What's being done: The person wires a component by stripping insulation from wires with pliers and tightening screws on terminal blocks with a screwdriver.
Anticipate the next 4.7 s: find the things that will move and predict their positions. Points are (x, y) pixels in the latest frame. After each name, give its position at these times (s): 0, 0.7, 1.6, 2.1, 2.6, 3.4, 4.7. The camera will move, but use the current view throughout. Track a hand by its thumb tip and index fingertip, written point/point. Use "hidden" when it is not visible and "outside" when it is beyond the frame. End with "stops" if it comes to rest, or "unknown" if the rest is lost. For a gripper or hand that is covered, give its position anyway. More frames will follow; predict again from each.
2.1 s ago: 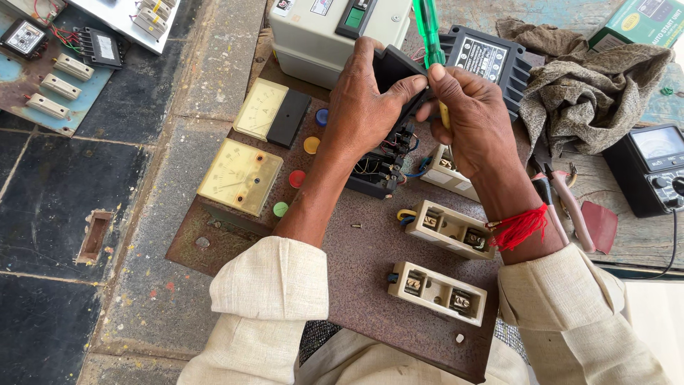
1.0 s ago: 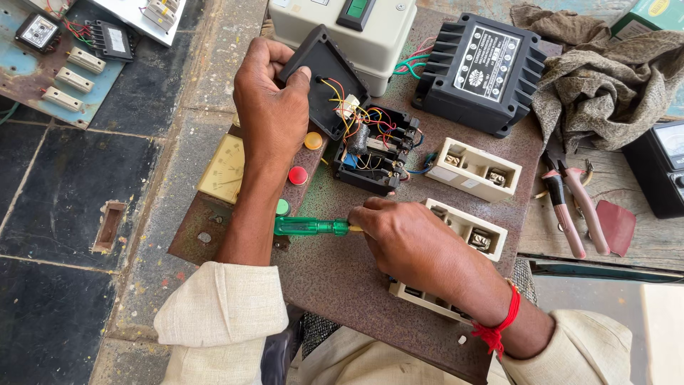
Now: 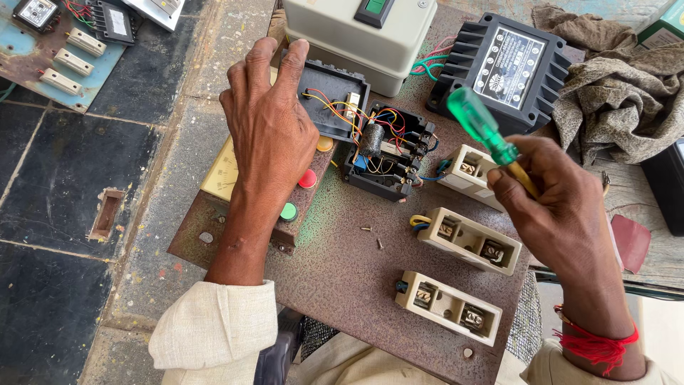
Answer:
green-handled screwdriver: (507, 158) (523, 147) (558, 113) (512, 73) (549, 81) (533, 77) (563, 82)
left hand: (293, 103)/(301, 46) (380, 175)/(390, 138) (402, 151)/(406, 143) (399, 150)/(403, 148) (398, 149)/(405, 145) (398, 151)/(408, 142) (411, 150)/(410, 143)
right hand: (493, 177)/(504, 154) (500, 150)/(506, 135) (601, 73)/(579, 79) (573, 29)/(524, 69) (640, 26)/(581, 62) (596, 43)/(540, 81) (617, 31)/(574, 87)

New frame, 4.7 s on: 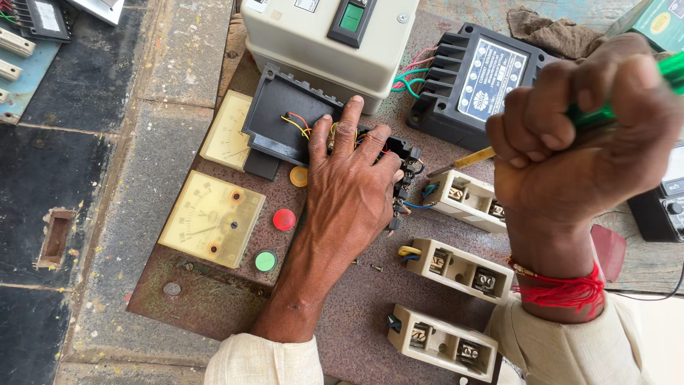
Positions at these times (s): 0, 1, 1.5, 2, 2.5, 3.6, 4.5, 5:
green-handled screwdriver: (566, 124) (539, 127) (502, 110) (427, 94) (544, 125) (514, 106) (495, 127) (476, 107)
left hand: (394, 175)/(393, 166) (393, 173)/(392, 165) (391, 174)/(392, 164) (400, 149)/(405, 132) (417, 156)/(414, 148) (424, 157)/(431, 138) (421, 150)/(429, 139) (418, 150)/(418, 135)
right hand: (634, 77)/(577, 127) (603, 112)/(552, 123) (487, 97)/(487, 93) (395, 118)/(400, 87) (632, 51)/(494, 74) (577, 18)/(480, 117) outside/(457, 90) outside/(449, 96)

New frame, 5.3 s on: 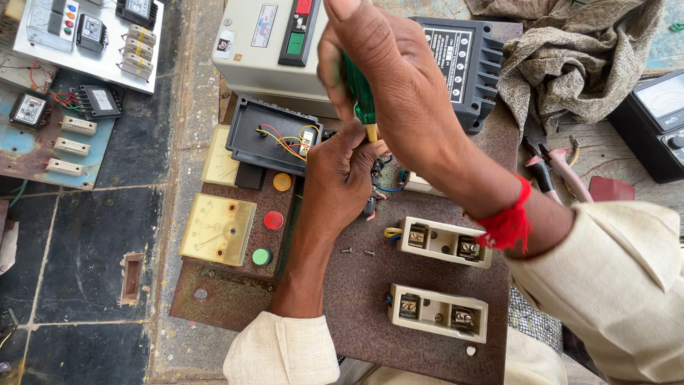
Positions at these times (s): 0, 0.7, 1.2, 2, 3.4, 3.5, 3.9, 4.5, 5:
green-handled screwdriver: (364, 105) (371, 96) (377, 97) (415, 99) (394, 111) (395, 106) (416, 106) (400, 131) (407, 122)
left hand: (385, 139)/(388, 128) (392, 144)/(388, 127) (390, 145)/(385, 135) (357, 164)/(360, 160) (361, 160)/(364, 150) stops
right hand: (375, 16)/(347, 97) outside/(365, 97) outside/(352, 75) outside/(407, 89) (337, 45)/(385, 76) (351, 71)/(415, 42) (391, 129)/(421, 76) (391, 143)/(404, 102) (402, 137)/(424, 72)

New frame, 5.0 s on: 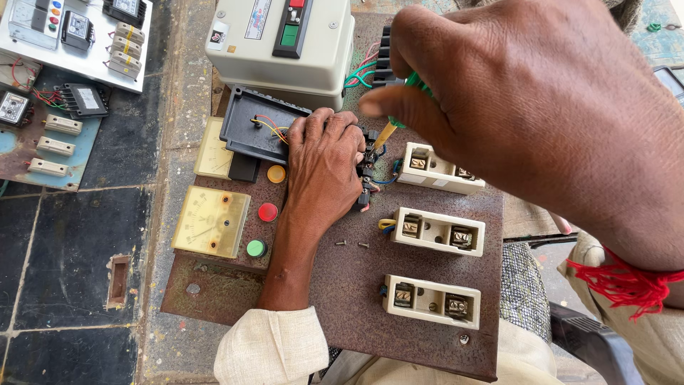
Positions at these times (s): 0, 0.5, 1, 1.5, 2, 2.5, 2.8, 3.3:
green-handled screwdriver: (402, 110) (400, 107) (402, 101) (432, 83) (446, 72) (442, 67) (439, 65) (540, 49)
right hand: (397, 125)/(418, 63) (391, 114)/(403, 68) (401, 95)/(401, 34) (437, 62)/(463, 25) (452, 36)/(467, 24) (458, 27)/(463, 22) (457, 22)/(460, 21) (460, 44)/(459, 54)

